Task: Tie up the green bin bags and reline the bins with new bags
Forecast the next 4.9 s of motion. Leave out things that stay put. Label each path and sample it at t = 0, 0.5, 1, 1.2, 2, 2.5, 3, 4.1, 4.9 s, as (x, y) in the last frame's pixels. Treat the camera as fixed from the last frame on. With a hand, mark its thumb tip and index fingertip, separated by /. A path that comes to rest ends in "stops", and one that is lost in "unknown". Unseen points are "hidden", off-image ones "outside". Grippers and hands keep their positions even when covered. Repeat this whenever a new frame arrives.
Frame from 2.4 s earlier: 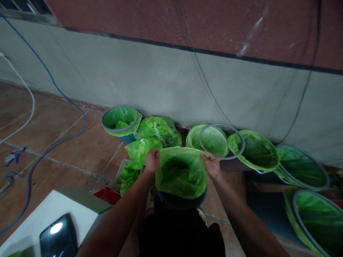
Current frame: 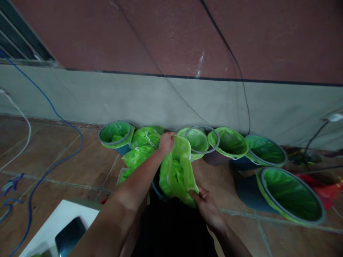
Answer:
green drawstring bin bag: (178, 173) (174, 179) (171, 179) (171, 176) (176, 177) (172, 175) (173, 179) (172, 182) (175, 176)
right hand: (188, 189)/(184, 191) (189, 176)/(188, 177) (177, 171)/(176, 173) (183, 166)/(182, 167) (199, 171)/(198, 173) (203, 153)/(201, 156) (189, 145)/(189, 142) (190, 138)/(189, 137) (182, 151)/(179, 155)

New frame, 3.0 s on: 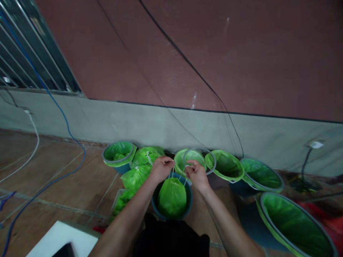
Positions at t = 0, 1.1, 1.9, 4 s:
right hand: (187, 165)/(187, 162) (187, 159)/(187, 157) (182, 170)/(179, 175) (205, 159)/(204, 162)

